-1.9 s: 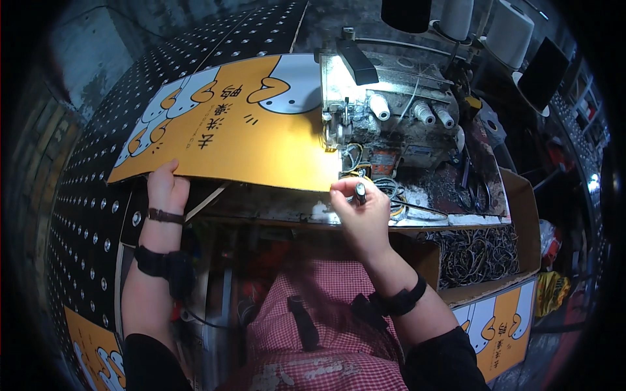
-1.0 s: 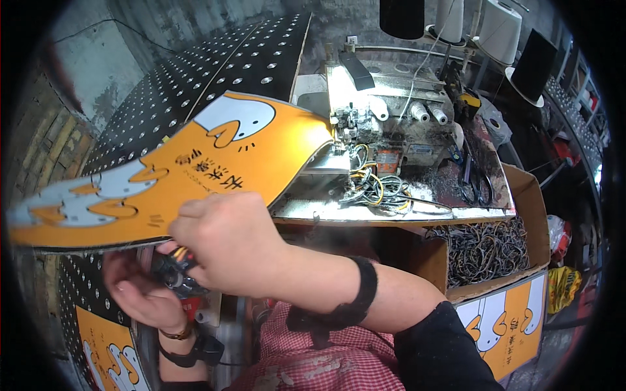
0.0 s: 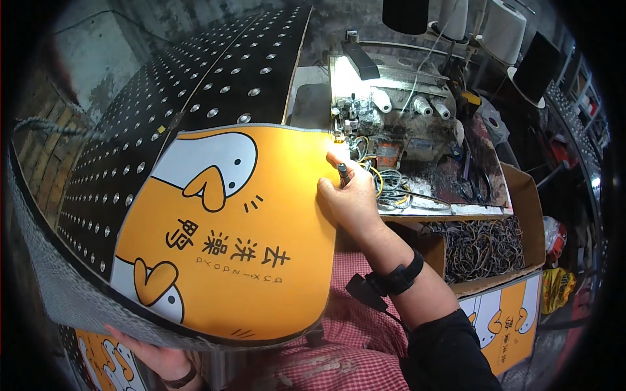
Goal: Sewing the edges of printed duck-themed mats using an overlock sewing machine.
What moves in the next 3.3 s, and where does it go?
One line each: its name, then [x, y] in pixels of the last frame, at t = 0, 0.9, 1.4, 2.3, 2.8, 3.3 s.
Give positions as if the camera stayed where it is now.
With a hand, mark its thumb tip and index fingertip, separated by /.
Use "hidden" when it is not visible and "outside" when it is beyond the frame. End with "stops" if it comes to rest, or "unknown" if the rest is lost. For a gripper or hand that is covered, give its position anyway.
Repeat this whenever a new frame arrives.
orange duck-print mat: [201, 283] [233, 215] [247, 174] [257, 105] [263, 78] [245, 84]
small thread snips: [343, 173] [356, 181] [363, 213] [371, 243] [355, 162] hidden
bunch of trimmed edge strips: [385, 186] [385, 186] [385, 186] [385, 186] [373, 186] [458, 190]
left hand: [125, 330]/[112, 308] [133, 317]/[149, 263] [139, 266]/[147, 245] [177, 157]/[168, 145] [196, 116]/[189, 112] [171, 129]/[165, 125]
right hand: [325, 180]/[332, 155] [338, 184]/[342, 166] [340, 212]/[346, 191] [343, 237]/[345, 215] [339, 209]/[356, 173] [486, 213]/[494, 193]

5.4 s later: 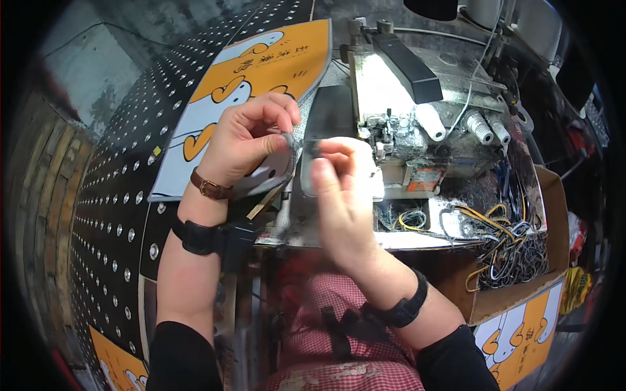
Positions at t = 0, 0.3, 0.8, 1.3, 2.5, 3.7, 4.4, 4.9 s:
orange duck-print mat: [245, 90] [195, 126] [144, 229] [211, 245] [496, 338] [521, 337] stops
orange duck-print mat: [117, 364] [117, 364] [117, 364] [117, 364] [117, 364] [177, 390] [192, 328] [224, 303]
small thread snips: [315, 149] [304, 141] [312, 139] [319, 138] [504, 386] [365, 264] [309, 233] [391, 233]
left hand: [289, 146]/[285, 133] [180, 215]/[187, 194] [140, 323]/[133, 311] [158, 315]/[186, 295] [330, 315]/[339, 295] [101, 330]/[92, 265] [156, 360]/[155, 343] [170, 348]/[165, 330]
right hand: [311, 165]/[310, 160] [300, 150]/[303, 138] [225, 230]/[263, 186] [308, 154]/[310, 113] [501, 385]/[505, 383] [350, 278]/[349, 264] [283, 235]/[282, 235] [365, 227]/[357, 233]

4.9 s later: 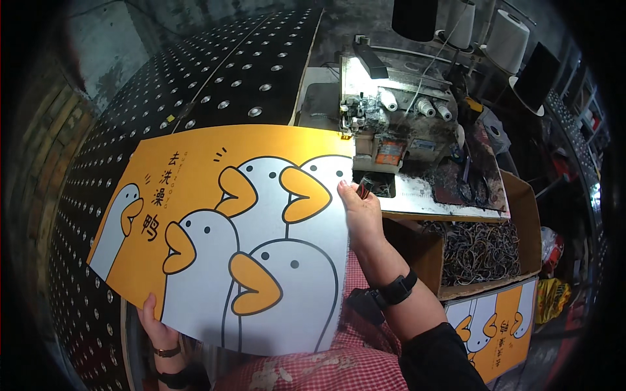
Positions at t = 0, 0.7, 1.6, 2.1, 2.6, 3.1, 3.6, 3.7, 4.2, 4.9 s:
orange duck-print mat: [220, 227] [231, 190] [254, 109] [248, 89] [206, 156] [201, 206] [206, 252] [209, 248] [260, 185] [260, 172]
small thread snips: [363, 191] [365, 206] [370, 190] [350, 172] [226, 225] [347, 146] [352, 165] [355, 163] [366, 199] [370, 220]
left hand: [150, 295]/[147, 277] [133, 246]/[134, 233] [159, 149]/[163, 144] [167, 121]/[163, 115] [98, 263]/[98, 233] [114, 260]/[132, 239] [118, 301]/[136, 274] [126, 301]/[144, 267] [151, 234]/[171, 207] [132, 253]/[142, 235]
right hand: [342, 183]/[335, 190] [338, 205]/[337, 206] [349, 187]/[348, 185] [342, 168]/[344, 152] [203, 232]/[214, 223] [324, 144]/[337, 126] [336, 174]/[342, 154] [340, 169]/[345, 149] [344, 203]/[350, 182] [345, 217]/[351, 194]

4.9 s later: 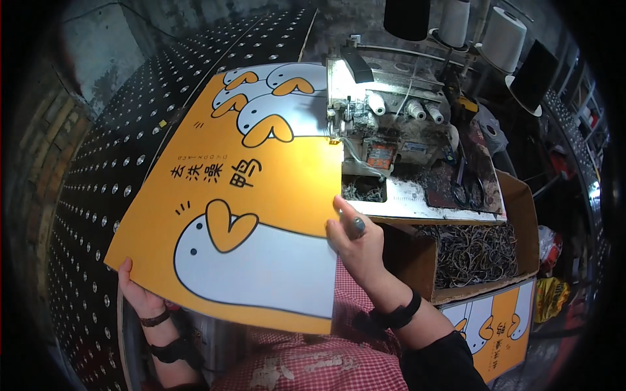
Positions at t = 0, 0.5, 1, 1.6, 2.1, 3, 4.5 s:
orange duck-print mat: [245, 181] [249, 140] [258, 111] [257, 82] [209, 188] [207, 217] [250, 109]
small thread snips: [358, 227] [363, 241] [362, 201] [345, 180] [316, 268] [339, 179] [352, 171]
left hand: [127, 258]/[136, 241] [141, 204]/[141, 190] [162, 149]/[161, 138] [179, 105]/[176, 96] [108, 245]/[125, 219] [134, 282]/[136, 263] [188, 131]/[187, 124]
right hand: [332, 223]/[339, 200] [333, 238]/[336, 217] [338, 199]/[340, 196] [333, 177]/[336, 163] [302, 258]/[280, 237] [320, 185]/[329, 159] [341, 171]/[343, 167]

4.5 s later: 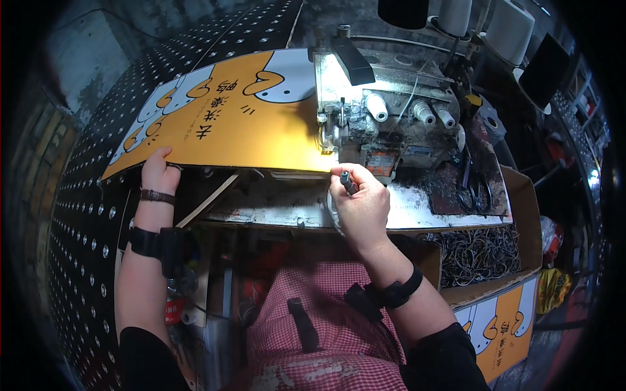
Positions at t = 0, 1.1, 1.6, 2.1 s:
orange duck-print mat: [230, 115] [170, 194] [166, 222] [181, 303]
small thread snips: [348, 182] [188, 305] [271, 257] [326, 176]
left hand: [168, 144]/[167, 135] [82, 259]/[100, 231] [91, 270]/[114, 248] [99, 343]/[102, 308]
right hand: [336, 183]/[338, 177] [176, 308]/[165, 264] [239, 256]/[258, 270] [307, 187]/[314, 160]

